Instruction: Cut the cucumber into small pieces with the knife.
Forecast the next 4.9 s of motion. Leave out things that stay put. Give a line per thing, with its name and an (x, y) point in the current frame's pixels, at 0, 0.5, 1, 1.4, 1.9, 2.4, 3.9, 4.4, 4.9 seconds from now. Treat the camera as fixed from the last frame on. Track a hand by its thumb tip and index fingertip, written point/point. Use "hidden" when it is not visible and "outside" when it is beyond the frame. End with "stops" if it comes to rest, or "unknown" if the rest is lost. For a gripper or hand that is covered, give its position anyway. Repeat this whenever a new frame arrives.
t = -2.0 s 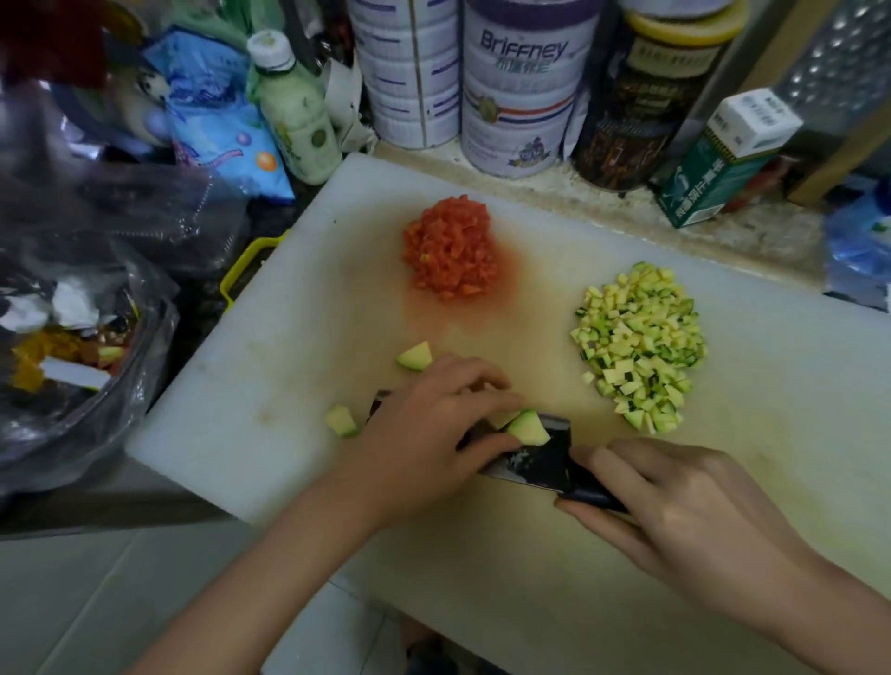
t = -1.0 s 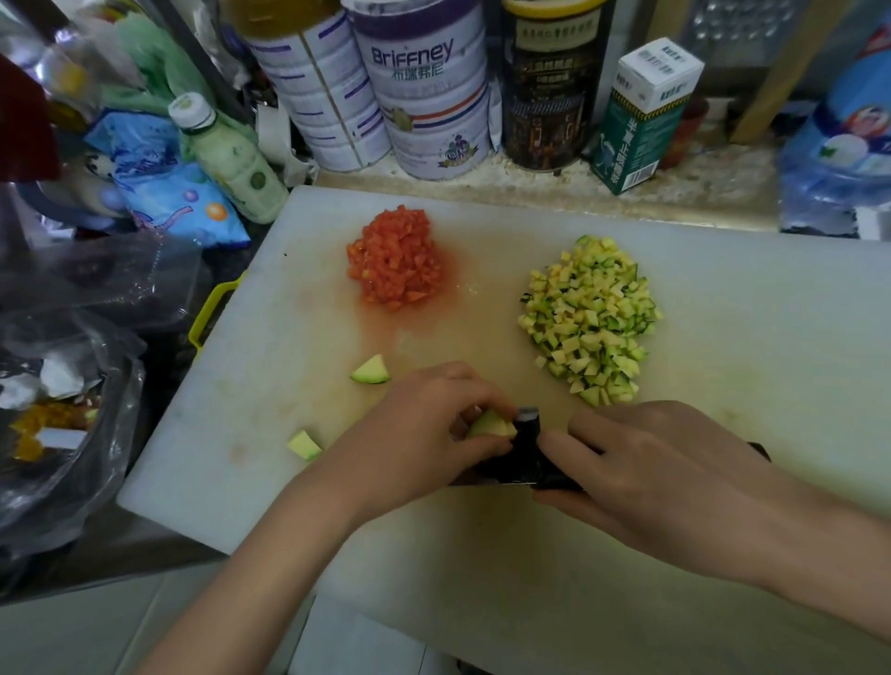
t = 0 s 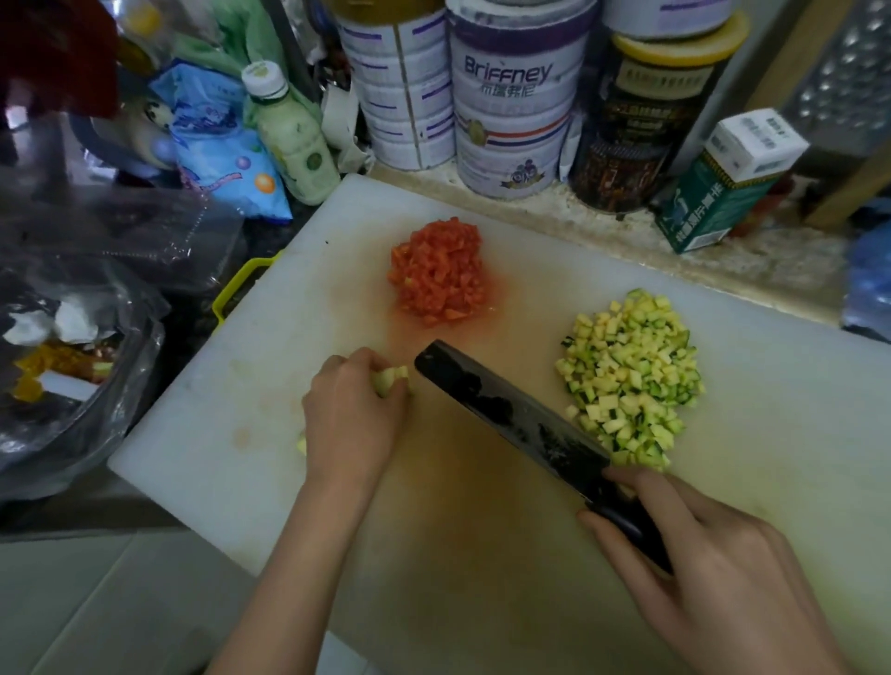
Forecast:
black kitchen knife: (550, 441) (540, 414) (550, 399) (566, 404) (566, 467) (518, 487) (479, 443) (494, 491) (495, 504)
cucumber wedge: (391, 377) (395, 375) (403, 379) (435, 395) (474, 468) (476, 473) (472, 473) stops
left hand: (394, 372)/(386, 364) (405, 386)/(395, 361) (415, 401)/(421, 358) (440, 412)/(449, 388) (490, 504)/(495, 415) (474, 488)/(473, 448) (453, 481)/(464, 467) (450, 486)/(459, 474) (447, 484)/(457, 481)
right hand: (590, 523)/(603, 486) (575, 477)/(596, 451) (581, 456)/(598, 442) (593, 463)/(606, 446) (623, 553)/(601, 520) (559, 555)/(555, 547) (498, 498)/(515, 512) (519, 548)/(525, 558) (509, 547)/(531, 575)

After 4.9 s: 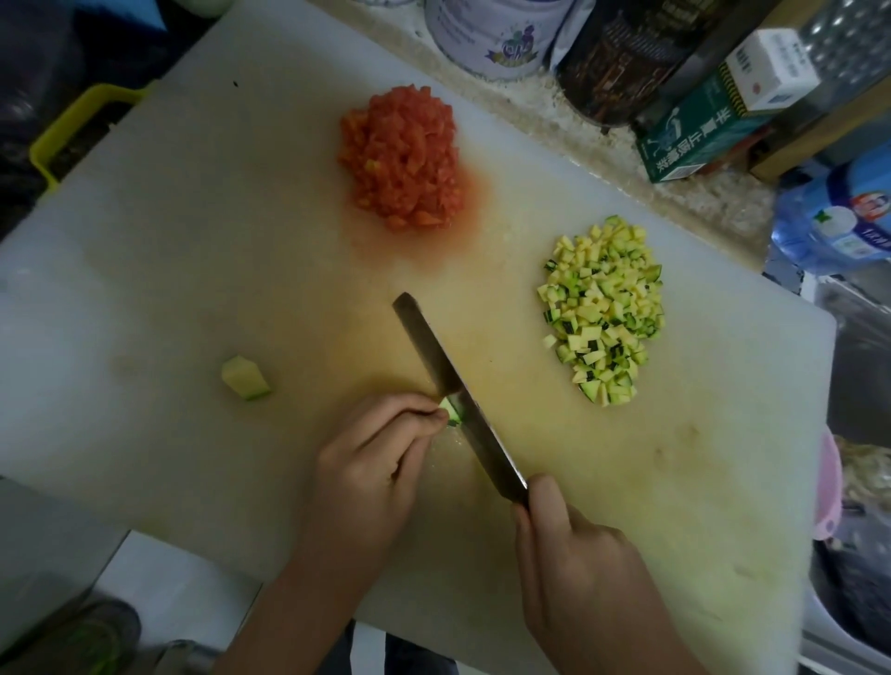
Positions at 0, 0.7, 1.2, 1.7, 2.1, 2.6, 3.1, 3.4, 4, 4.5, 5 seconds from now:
black kitchen knife: (487, 443) (511, 442) (522, 469) (543, 470) (584, 458) (575, 446) (576, 447) (590, 470) (563, 456) (570, 448) (563, 456)
cucumber wedge: (451, 412) (445, 416) (476, 397) (466, 377) (456, 399) (456, 399) (452, 404) (448, 406) (467, 415) (473, 416) (479, 416)
left hand: (422, 420)/(433, 416) (410, 408)/(406, 388) (475, 408)/(504, 379) (482, 357)/(498, 354) (395, 337)/(424, 320) (472, 330)/(467, 338) (439, 466)/(475, 392) (434, 430)/(479, 390) (479, 450)/(477, 390) (484, 452)/(461, 397) (461, 412)/(466, 389)
right hand: (514, 489)/(523, 510) (540, 515)/(537, 498) (549, 536)/(548, 488) (587, 569)/(576, 514) (612, 532)/(607, 538) (588, 525)/(593, 531) (600, 539)/(589, 542) (636, 576)/(593, 565) (592, 520)/(576, 538) (615, 514)/(587, 508) (607, 542)/(583, 521)

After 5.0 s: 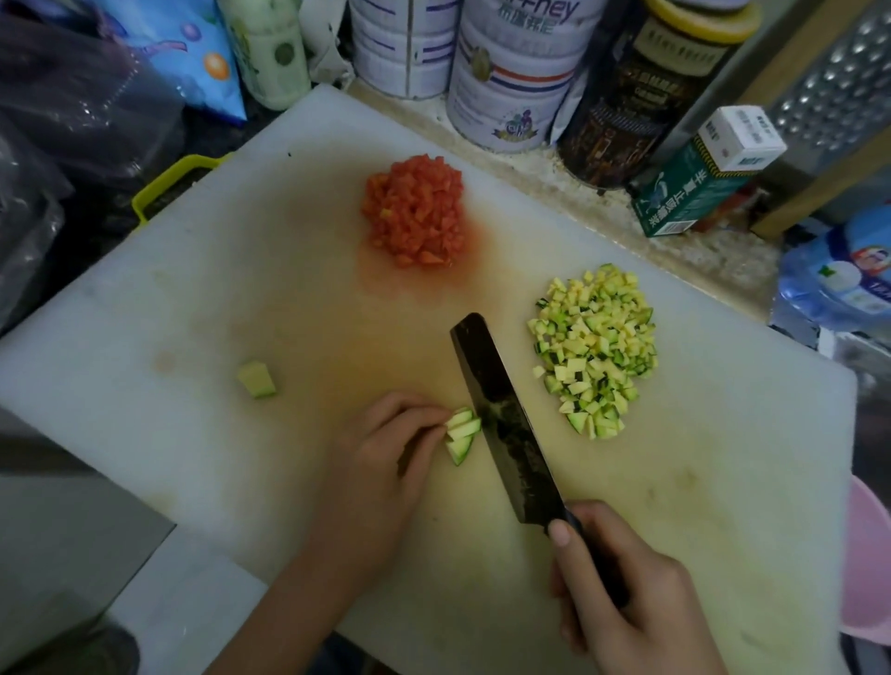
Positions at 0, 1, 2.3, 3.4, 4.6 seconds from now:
black kitchen knife: (525, 463) (512, 467) (507, 459) (488, 402) (478, 458)
left hand: (442, 424)/(451, 406) (443, 446)/(445, 433) (452, 432)/(453, 417) (455, 447)/(457, 432) (427, 431)/(435, 422)
right hand: (557, 547)/(544, 533) (536, 533)/(518, 520) (552, 527)/(518, 515) (495, 452)/(504, 473) (488, 505)/(503, 528)

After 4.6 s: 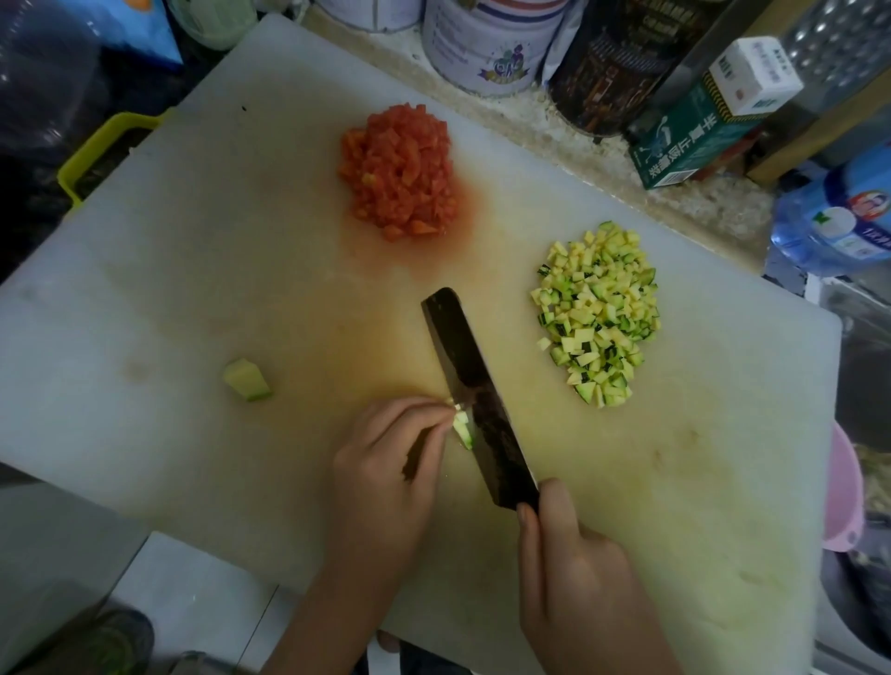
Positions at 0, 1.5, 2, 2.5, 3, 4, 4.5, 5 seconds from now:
black kitchen knife: (497, 445) (479, 401) (599, 436) (607, 469) (569, 498) (517, 415) (576, 349) (728, 293)
cucumber wedge: (462, 427) (450, 427) (469, 392) (484, 392) (466, 378) hidden hidden hidden
left hand: (438, 419)/(445, 407) (434, 419)/(436, 414) (475, 441)/(447, 347) (472, 422)/(489, 368) (463, 435)/(456, 409) (350, 387)/(366, 368) (457, 359)/(464, 332) (668, 304)/(661, 248)
right hand: (514, 496)/(527, 512) (499, 446)/(499, 458) (626, 495)/(623, 529) (633, 542)/(628, 572) (611, 599)/(573, 596) (543, 471)/(538, 484) (606, 388)/(604, 399) (754, 330)/(731, 356)

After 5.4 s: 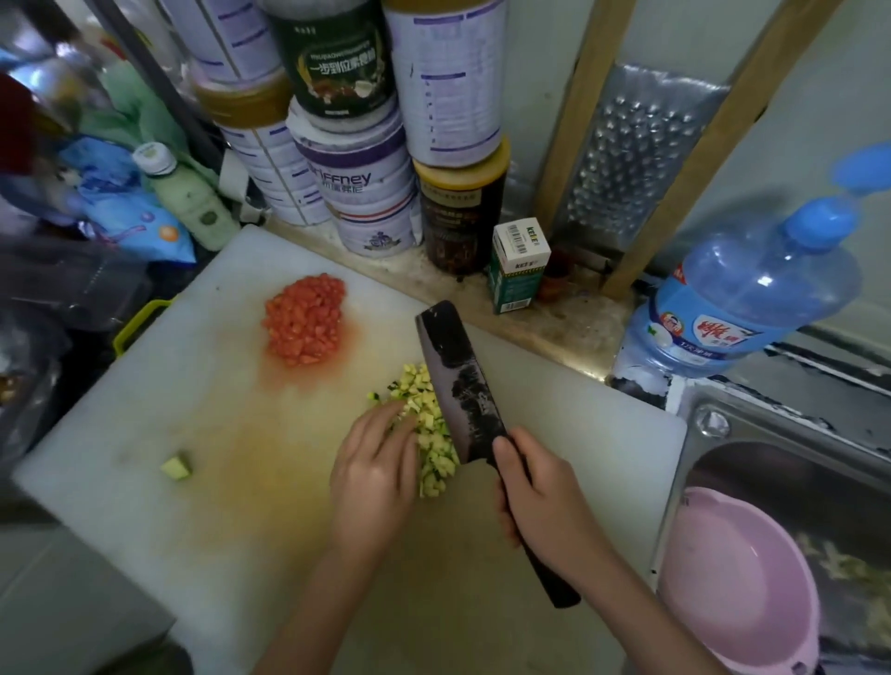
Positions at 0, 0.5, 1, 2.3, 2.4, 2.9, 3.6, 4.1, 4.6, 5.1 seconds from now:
black kitchen knife: (475, 413) (459, 459) (467, 465) (293, 492) (248, 492) (126, 491) (140, 487) (160, 454) (144, 472) (156, 474)
left hand: (411, 436)/(410, 416) (411, 456)/(406, 441) (413, 398)/(418, 389) (155, 478)/(149, 455) (149, 476)/(141, 452) (159, 470)/(170, 461) stops
right hand: (494, 439)/(491, 468) (492, 522)/(495, 479) (499, 524)/(511, 493) (298, 561)/(323, 525) (254, 549)/(267, 541) (102, 537)/(149, 506) (118, 521)/(154, 504) (155, 486)/(169, 492) (126, 514)/(149, 510) (143, 513)/(158, 516)

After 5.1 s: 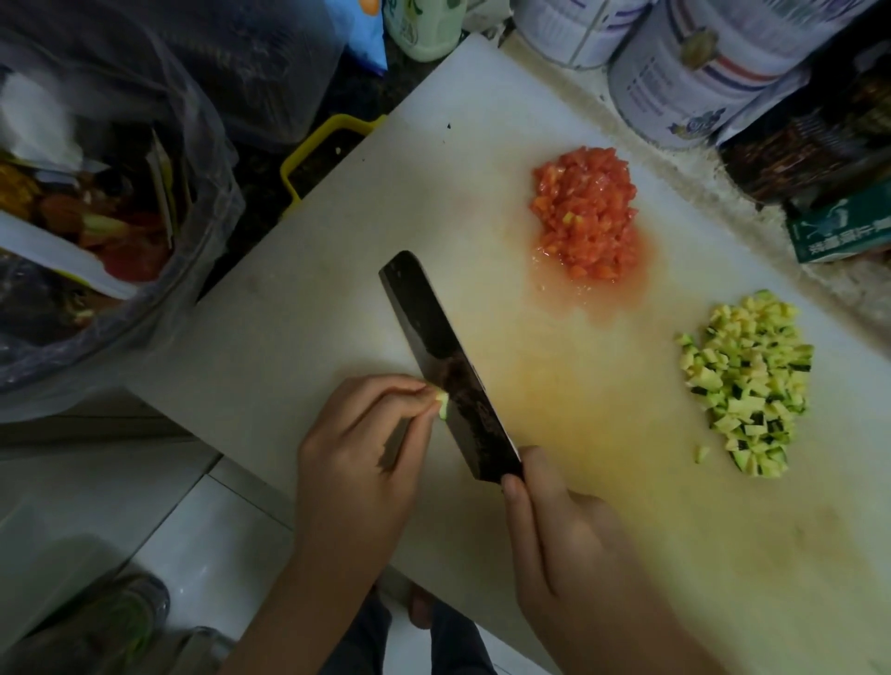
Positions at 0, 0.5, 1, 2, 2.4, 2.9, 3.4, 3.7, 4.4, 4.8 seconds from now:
black kitchen knife: (473, 418) (554, 403) (649, 447) (673, 425) (692, 457) (760, 491) (736, 457) (719, 451) (735, 489) (654, 485)
small cucumber chunk: (440, 404) (440, 401) (436, 365) (470, 368) (493, 382) (525, 402) (561, 424) (540, 424) stops
left hand: (425, 404)/(426, 396) (431, 403)/(429, 386) (446, 393)/(431, 371) (466, 393)/(473, 368) (521, 398)/(519, 383) (710, 413)/(699, 377) (529, 389)/(544, 344) (521, 418)/(534, 393) (531, 461)/(529, 392) (526, 430)/(526, 389)
right hand: (494, 486)/(489, 486) (597, 485)/(585, 499) (717, 528)/(661, 501) (731, 472)/(681, 458) (773, 525)/(722, 470) (840, 553)/(778, 487) (811, 536)/(758, 489) (753, 531)/(742, 512) (863, 613)/(736, 539) (699, 568)/(675, 565)

